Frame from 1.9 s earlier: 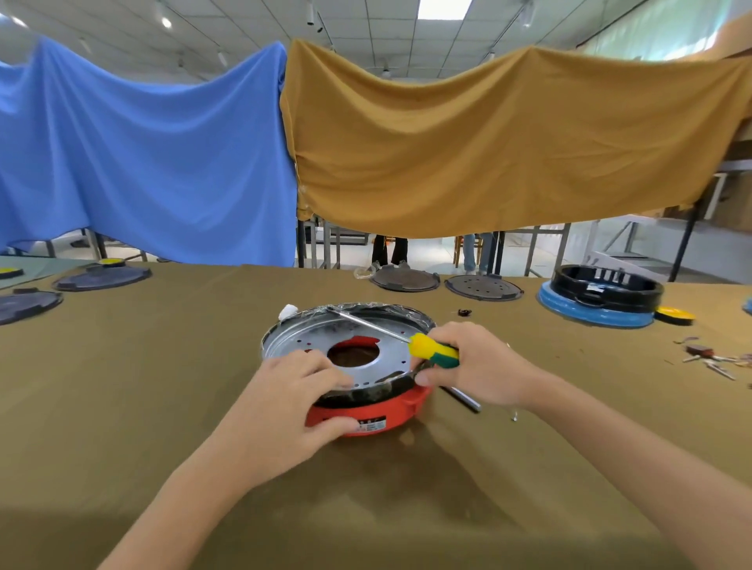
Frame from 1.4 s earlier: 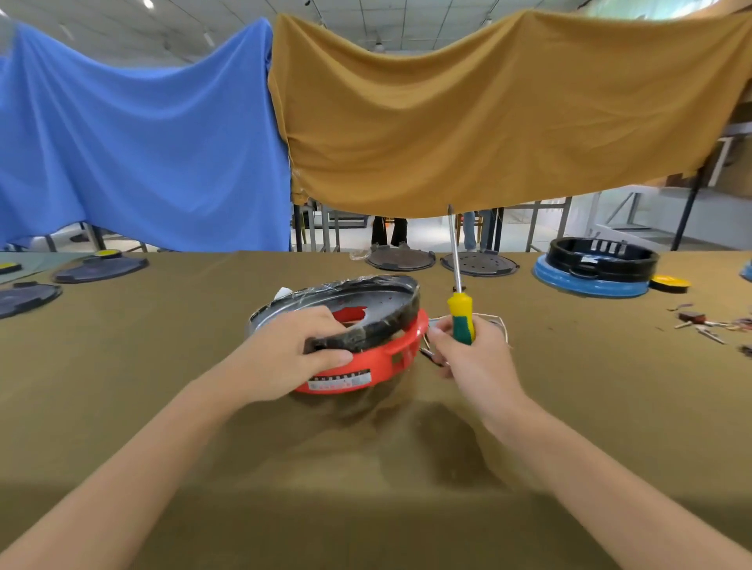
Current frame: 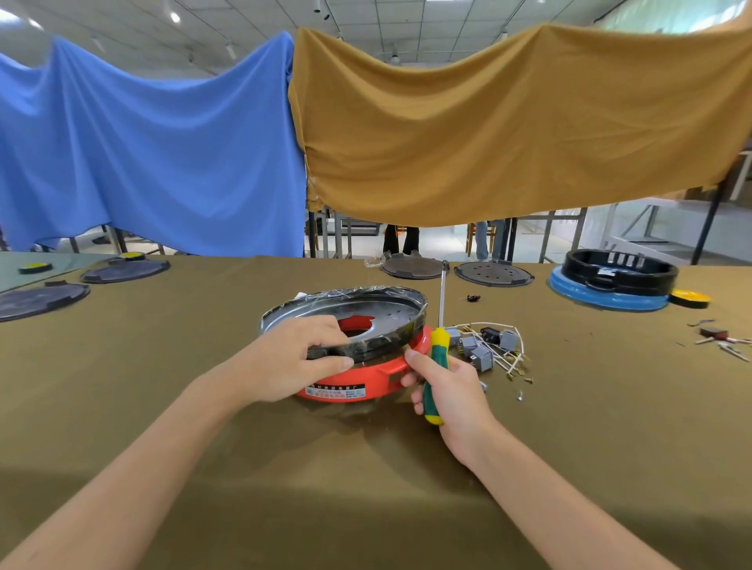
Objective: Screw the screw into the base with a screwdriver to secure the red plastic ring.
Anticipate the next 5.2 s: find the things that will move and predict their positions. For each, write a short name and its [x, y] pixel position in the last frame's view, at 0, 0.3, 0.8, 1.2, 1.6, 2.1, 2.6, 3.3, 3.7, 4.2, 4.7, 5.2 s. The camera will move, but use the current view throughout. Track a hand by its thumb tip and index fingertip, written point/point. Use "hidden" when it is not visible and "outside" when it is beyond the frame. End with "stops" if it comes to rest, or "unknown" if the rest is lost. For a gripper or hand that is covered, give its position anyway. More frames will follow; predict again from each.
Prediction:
red plastic ring: [368, 381] [368, 381] [367, 381] [369, 384] [371, 383] [371, 389] [376, 391] [378, 393] [372, 384] [372, 385] [375, 390] [377, 392]
left hand: [355, 358]/[359, 368] [355, 357]/[360, 372] [347, 362]/[351, 377] [347, 370]/[339, 382] [348, 367]/[341, 377] [350, 377]/[351, 380] [358, 383]/[363, 380] [361, 385]/[352, 397] [358, 365]/[357, 377] [362, 363]/[365, 381] [361, 371]/[351, 385] [362, 382]/[341, 394]
right hand: [405, 353]/[405, 364] [404, 354]/[405, 365] [402, 356]/[403, 366] [404, 358]/[405, 367] [403, 359]/[405, 368] [415, 338]/[403, 368] [409, 345]/[400, 372] [412, 349]/[402, 371] [403, 362]/[400, 370] [404, 364]/[400, 370] stops

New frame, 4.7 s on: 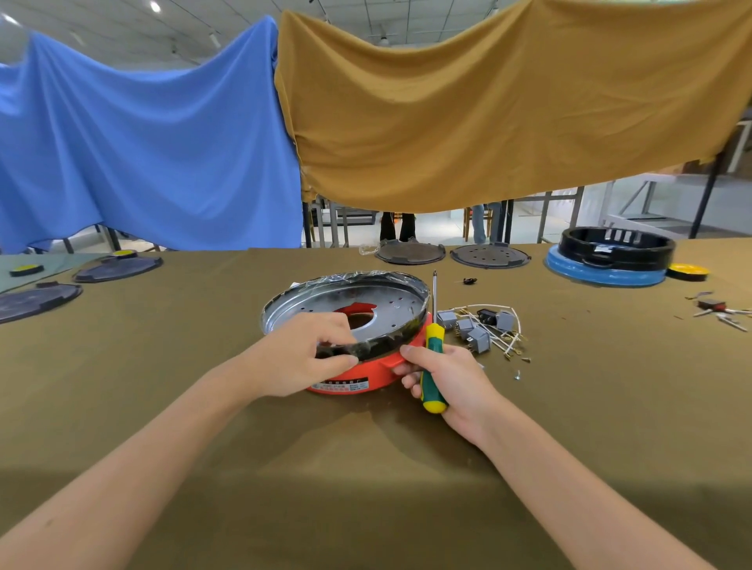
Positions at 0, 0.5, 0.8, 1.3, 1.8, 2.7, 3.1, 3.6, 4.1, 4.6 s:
round perforated metal base: [347, 315] [343, 314] [342, 312] [346, 311] [349, 313] [364, 257] [354, 266] [326, 257] [313, 256] [306, 260]
red plastic ring: [371, 375] [373, 377] [375, 378] [377, 379] [378, 378] [395, 338] [334, 270] [267, 195] [247, 198] [322, 317]
yellow and green screwdriver: [435, 337] [438, 337] [439, 337] [437, 337] [438, 336] [444, 316] [435, 321] [380, 335] [378, 347] [374, 355]
left hand: [356, 357]/[346, 371] [357, 368]/[336, 381] [359, 367]/[339, 381] [362, 366]/[355, 373] [361, 366]/[369, 362] [342, 323]/[334, 302] [336, 325]/[325, 305] [295, 307]/[269, 294] [288, 309]/[259, 297] [286, 313]/[257, 302]
right hand: [400, 350]/[398, 356] [404, 351]/[401, 354] [418, 315]/[400, 352] [400, 336]/[396, 352] [401, 335]/[398, 349] [401, 321]/[403, 315] [393, 330]/[397, 323] [371, 359]/[369, 334] [384, 350]/[380, 336] [382, 358]/[377, 348]

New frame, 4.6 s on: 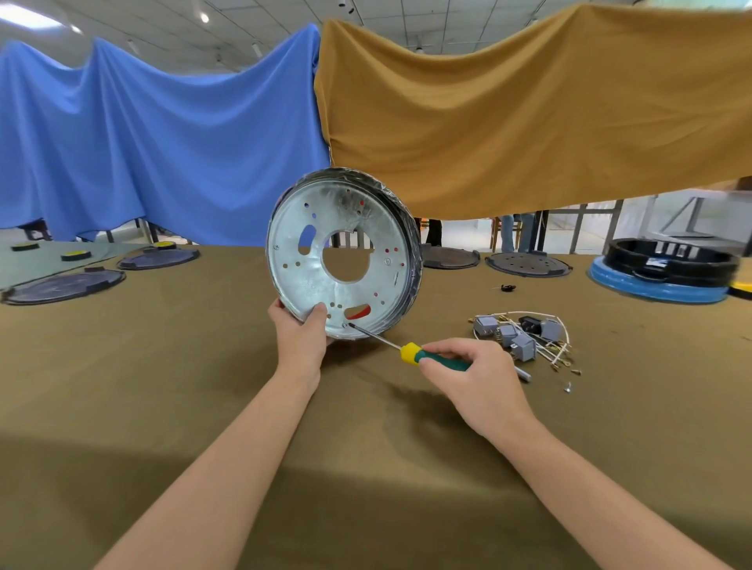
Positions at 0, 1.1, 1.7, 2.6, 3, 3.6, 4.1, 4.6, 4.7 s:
round perforated metal base: [345, 255] [369, 261] [364, 260] [346, 261] [350, 260] [351, 260] [366, 261] stops
red plastic ring: [358, 314] [299, 242] [294, 243] [274, 253] [277, 251] [277, 251] [295, 244] stops
yellow and green screwdriver: [416, 355] [408, 359] [410, 350] [405, 341] [413, 344] [412, 346] [416, 350] stops
left hand: [323, 307]/[295, 295] [330, 302]/[298, 276] [331, 305]/[297, 283] [322, 309]/[290, 295] [323, 308]/[291, 292] [325, 307]/[292, 291] [333, 306]/[300, 285] stops
right hand: [424, 359]/[419, 347] [420, 381]/[408, 358] [420, 351]/[429, 347] [427, 349]/[436, 341] [436, 356]/[444, 336] [435, 351]/[442, 337] [444, 333]/[448, 358] [444, 332]/[453, 359] [445, 329]/[458, 369]

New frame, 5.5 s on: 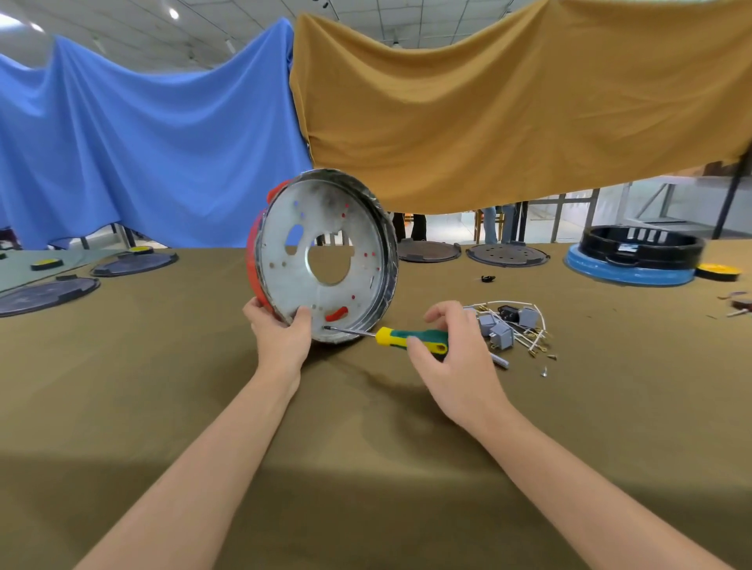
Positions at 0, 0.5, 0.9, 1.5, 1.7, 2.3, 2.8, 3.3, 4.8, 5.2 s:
red plastic ring: [253, 251] [265, 247] [245, 266] [245, 266] [245, 264] [248, 256] [267, 247] stops
right hand: [412, 334]/[419, 325] [422, 324]/[435, 355] [407, 344]/[412, 328] [408, 354]/[415, 331] [411, 343]/[415, 333] [405, 352]/[409, 333] [411, 332]/[426, 352] [403, 341]/[414, 340] [397, 356]/[412, 349] [399, 350]/[415, 347]

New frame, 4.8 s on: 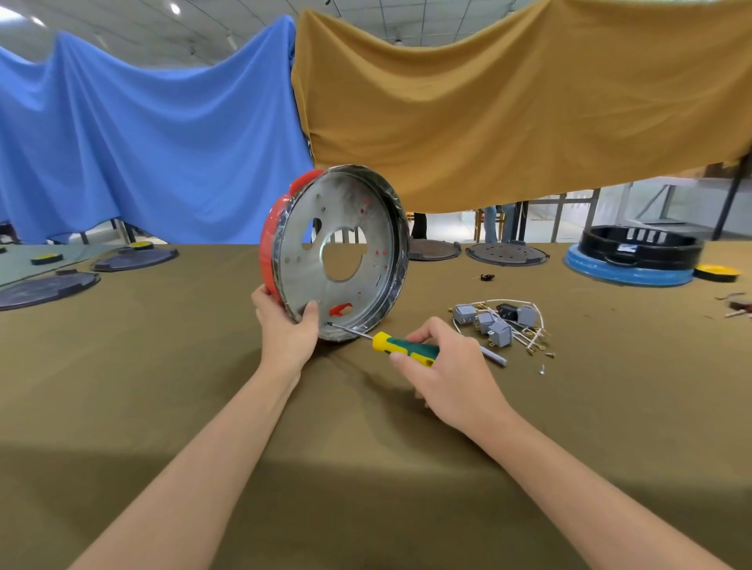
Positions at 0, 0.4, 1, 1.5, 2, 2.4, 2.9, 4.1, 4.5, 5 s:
round perforated metal base: [342, 254] [343, 253] [346, 254] [345, 254] [347, 253] [336, 253] [330, 253] [399, 255] [387, 258] [381, 258]
red plastic ring: [268, 241] [269, 239] [272, 241] [271, 240] [275, 240] [261, 246] [257, 244] [381, 344] [352, 317] [378, 345]
yellow and green screwdriver: [387, 343] [389, 344] [390, 345] [390, 344] [392, 345] [381, 346] [393, 340] [484, 295] [469, 291] [453, 293]
left hand: [314, 303]/[281, 285] [313, 305]/[281, 285] [316, 304]/[283, 280] [316, 303]/[284, 283] [318, 302]/[284, 281] [311, 302]/[277, 289] [305, 301]/[269, 285] [364, 318]/[347, 284] [337, 311]/[335, 286] [337, 311]/[327, 282]
right hand: [395, 352]/[411, 346] [398, 347]/[414, 344] [397, 342]/[415, 349] [399, 340]/[416, 348] [405, 337]/[420, 350] [388, 343]/[413, 352] [405, 330]/[420, 347] [439, 326]/[458, 309] [438, 312]/[450, 314] [424, 312]/[428, 316]

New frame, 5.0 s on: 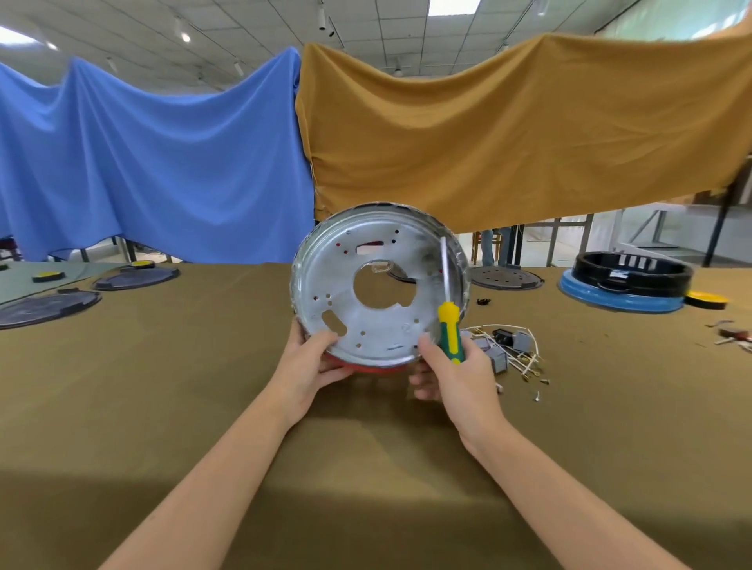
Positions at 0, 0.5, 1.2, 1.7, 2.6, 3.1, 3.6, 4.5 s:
round perforated metal base: [380, 284] [349, 282] [370, 280] [378, 282] [398, 293] [393, 293] stops
red plastic ring: [376, 370] [352, 347] [346, 354] [346, 357] stops
yellow and green screwdriver: [449, 320] [526, 327] [517, 354] [512, 330] [421, 329] [412, 336] [415, 325] [422, 328]
left hand: [336, 335]/[327, 307] [327, 318]/[324, 318] [327, 325]/[323, 312] [325, 322]/[324, 311] [340, 317]/[338, 306] [336, 310]/[336, 305] [340, 311]/[339, 302] [341, 315]/[340, 303]
right hand: [421, 338]/[425, 341] [509, 367]/[527, 356] [514, 388]/[519, 374] [488, 356]/[499, 357] [409, 366]/[411, 348] [408, 364]/[409, 350] [407, 357]/[413, 344] [402, 363]/[420, 346]

